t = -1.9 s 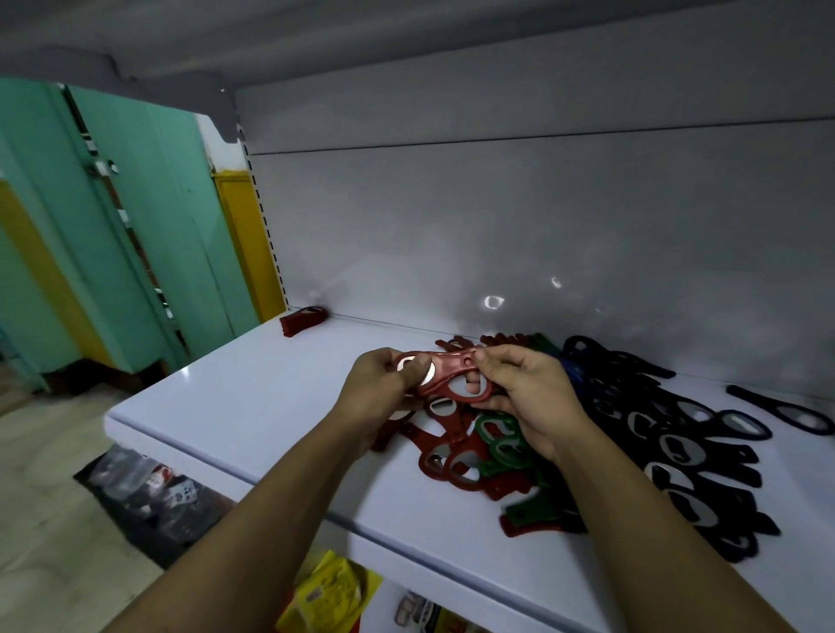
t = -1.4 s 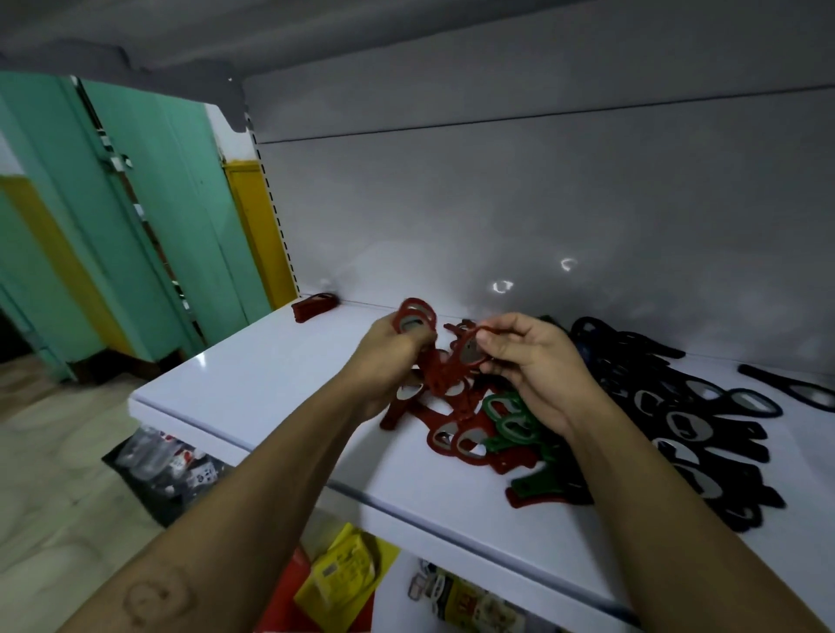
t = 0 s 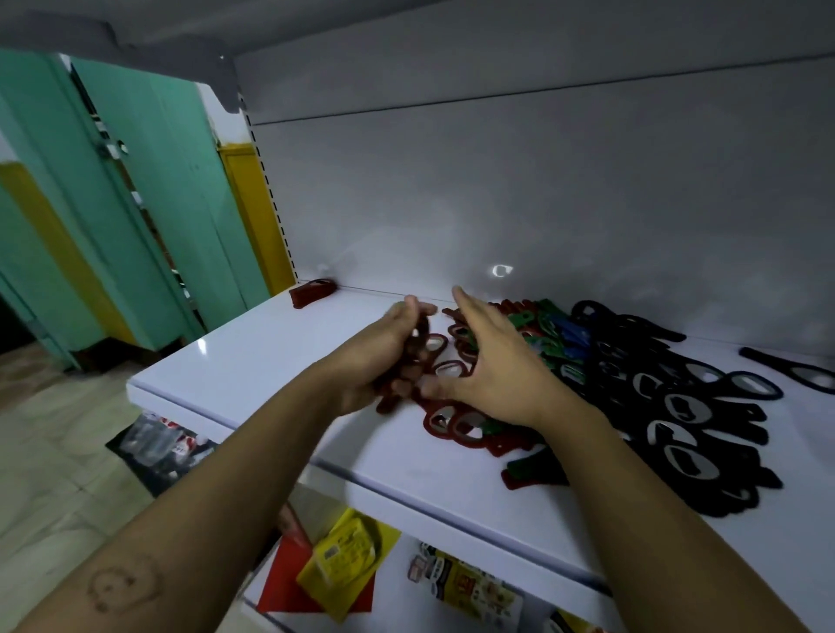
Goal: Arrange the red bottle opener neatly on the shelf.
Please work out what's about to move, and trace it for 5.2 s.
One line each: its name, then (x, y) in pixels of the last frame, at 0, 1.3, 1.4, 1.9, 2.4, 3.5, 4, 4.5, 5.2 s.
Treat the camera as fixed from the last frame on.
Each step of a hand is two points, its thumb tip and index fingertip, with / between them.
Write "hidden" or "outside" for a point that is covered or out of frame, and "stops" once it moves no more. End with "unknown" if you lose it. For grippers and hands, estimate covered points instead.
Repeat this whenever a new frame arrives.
stack of red bottle openers: (412, 347) (379, 353) (385, 357) (404, 367) (394, 358) (389, 376) (394, 382) (396, 383) (387, 378)
red bottle opener: hidden (449, 344) (453, 327) (427, 324) hidden hidden hidden hidden hidden
red bottle opener: hidden hidden hidden hidden hidden (464, 420) (453, 399) (444, 377) hidden
left hand: (412, 294)/(437, 333) (385, 345)/(387, 342) (388, 348)/(389, 345) (405, 322)/(427, 330) (364, 306)/(413, 326) (374, 311)/(406, 340) (370, 321)/(425, 372) (372, 320)/(422, 374) (374, 325)/(422, 351)
right hand: (412, 383)/(451, 284) (465, 345)/(464, 348) (475, 330)/(467, 327) (449, 328)/(443, 320) (370, 385)/(381, 350) (440, 386)/(443, 352) (425, 433)/(438, 369) (439, 364)/(429, 335) (390, 404)/(383, 393)

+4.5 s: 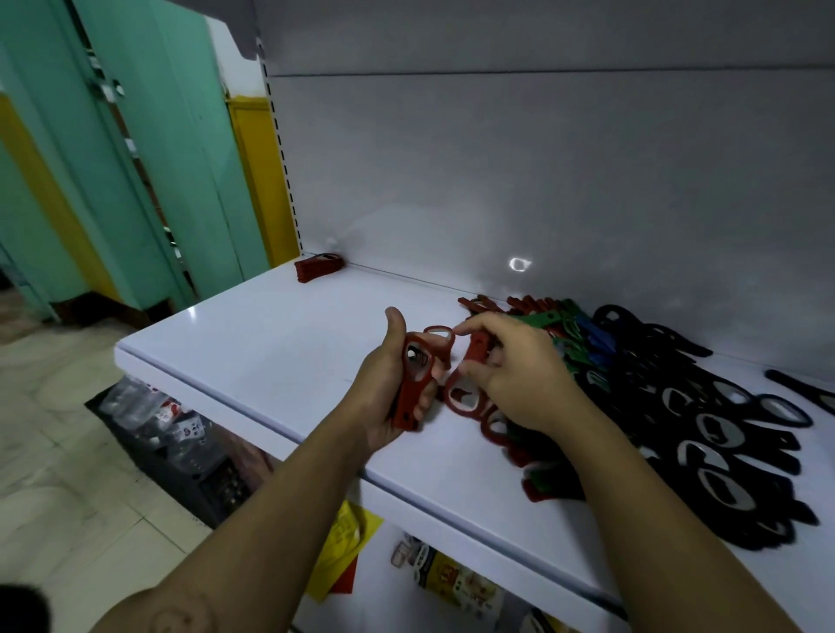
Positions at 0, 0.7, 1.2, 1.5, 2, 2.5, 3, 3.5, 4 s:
stack of red bottle openers: (414, 377) (405, 370) (413, 389) (421, 383) (421, 381) (422, 376) (417, 371) (430, 380) (432, 384)
left hand: (393, 306)/(442, 370) (393, 311)/(446, 346) (451, 338)/(463, 351) (453, 357)/(469, 366) (427, 320)/(469, 362) (443, 338)/(459, 373) (394, 301)/(448, 389) (438, 303)/(452, 400) (450, 315)/(469, 410)
right hand: (461, 360)/(453, 328) (408, 400)/(401, 387) (395, 430)/(414, 308) (418, 418)/(424, 309) (388, 428)/(432, 303) (400, 422)/(427, 299) (438, 347)/(432, 325) (454, 365)/(446, 340) (458, 367)/(446, 368)

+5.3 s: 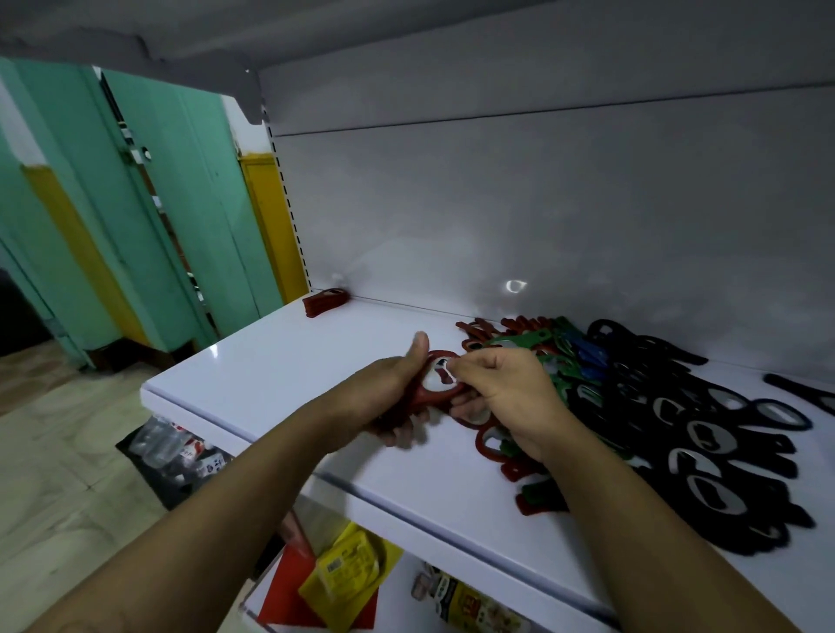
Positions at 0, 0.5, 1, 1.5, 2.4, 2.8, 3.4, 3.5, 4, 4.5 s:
stack of red bottle openers: (431, 382) (433, 379) (385, 341) (338, 324) (364, 343) (362, 330) (375, 318) (369, 319) (345, 316) (348, 312)
left hand: (431, 333)/(439, 411) (409, 395)/(396, 393) (372, 365)/(356, 363) (330, 334)/(318, 333) (348, 338)/(354, 331) (349, 324)/(353, 278) (364, 326)/(372, 338) (359, 329)/(365, 343) (338, 308)/(331, 302) (349, 326)/(332, 319)
right hand: (448, 363)/(442, 376) (448, 367)/(448, 373) (399, 322)/(392, 339) (340, 369)/(366, 345) (354, 337)/(384, 317) (366, 329)/(366, 339) (371, 324)/(373, 324) (371, 322)/(376, 329) (339, 366)/(363, 336) (337, 368)/(368, 333)

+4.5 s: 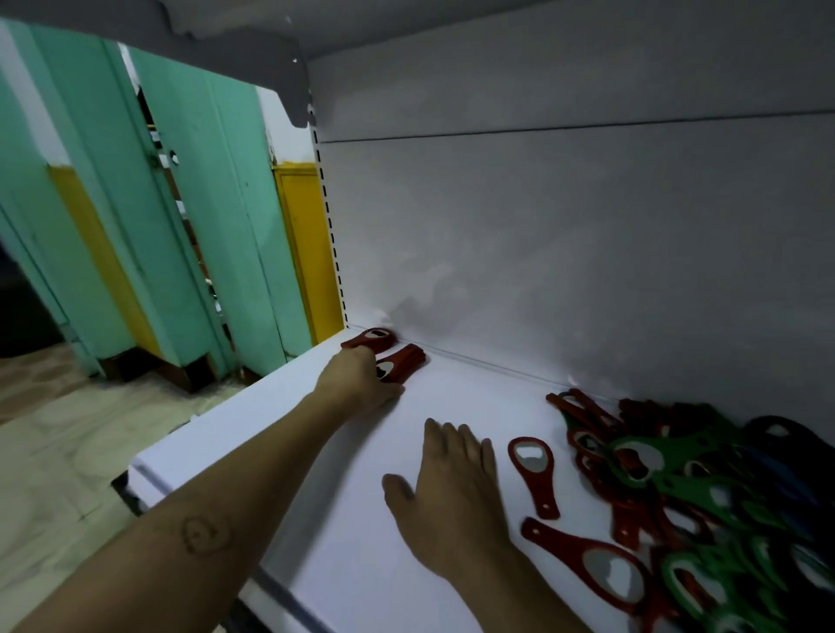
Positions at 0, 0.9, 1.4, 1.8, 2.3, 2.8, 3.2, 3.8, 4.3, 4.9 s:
stack of red bottle openers: (398, 365) (382, 355) (384, 350) (395, 342) (395, 338) (381, 351) stops
stack of red bottle openers: hidden hidden hidden hidden hidden hidden hidden (555, 542) (580, 588) (589, 579)
left hand: (400, 386)/(376, 372) (373, 380)/(360, 384) (377, 366)/(360, 369) (402, 355)/(340, 303) (409, 357)/(362, 323) (476, 421)/(457, 373) (566, 486)/(559, 450) (547, 572)/(550, 496) outside/(562, 552) (589, 622)/(587, 528)
right hand: (394, 462)/(433, 407) (395, 460)/(433, 406) (392, 460)/(429, 405) (387, 459)/(422, 405) (388, 493)/(423, 484) (498, 415)/(535, 355) (628, 585)/(618, 510) outside/(621, 605) outside/(715, 571) outside/(677, 594)

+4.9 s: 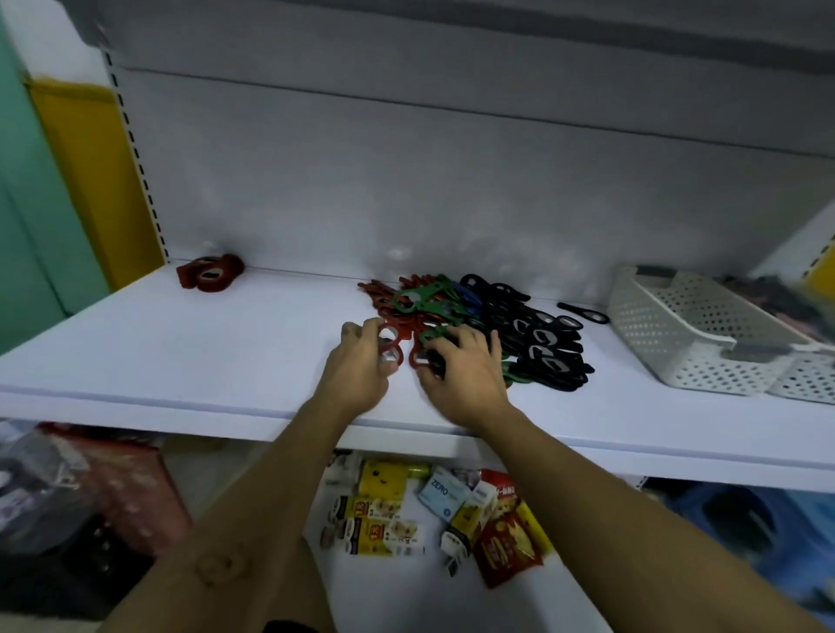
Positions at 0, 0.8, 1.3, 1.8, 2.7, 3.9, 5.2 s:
stack of red bottle openers: (388, 346) (348, 319) (348, 331) (327, 317) (329, 332) (336, 331) (338, 332)
red bottle opener: (420, 355) (382, 354) hidden hidden hidden hidden hidden
red bottle opener: hidden hidden hidden (395, 312) (368, 307) hidden hidden
left hand: (389, 363)/(384, 325) (364, 300)/(368, 324) (356, 314)/(365, 328) (333, 295)/(341, 285) (302, 291)/(344, 303) (312, 282)/(353, 302) (320, 282)/(352, 305)
right hand: (419, 361)/(424, 340) (403, 322)/(394, 327) (381, 304)/(373, 300) (393, 318)/(407, 313) (388, 284)/(382, 289) (380, 316)/(374, 308) (372, 321)/(375, 308)

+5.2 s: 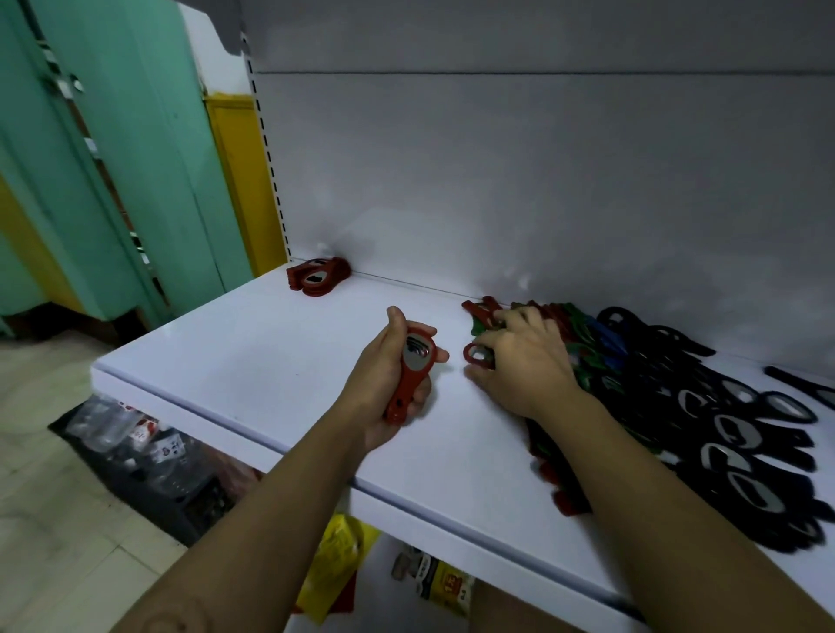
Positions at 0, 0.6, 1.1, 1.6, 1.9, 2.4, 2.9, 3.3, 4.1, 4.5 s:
stack of red bottle openers: (411, 371) (406, 371) (405, 376) (408, 374) (422, 374) (441, 349) (399, 326) (356, 299) (347, 289) (346, 283)
red bottle opener: (478, 354) (465, 337) (425, 361) hidden hidden hidden hidden hidden hidden hidden
left hand: (396, 308)/(436, 338) (386, 306)/(439, 337) (386, 306)/(449, 355) (397, 302)/(461, 354) (421, 300)/(458, 395) (439, 374)/(414, 363) (391, 351)/(369, 346) (342, 307)/(332, 314) (346, 302)/(326, 292) (334, 290)/(324, 291)
right hand: (462, 358)/(471, 340) (469, 339)/(468, 334) (440, 345)/(443, 355) (421, 367)/(419, 343) (433, 369)/(433, 347) (445, 355)/(446, 345) (405, 317)/(402, 329) (365, 292)/(370, 298) (360, 280)/(365, 289) (348, 282)/(346, 289)

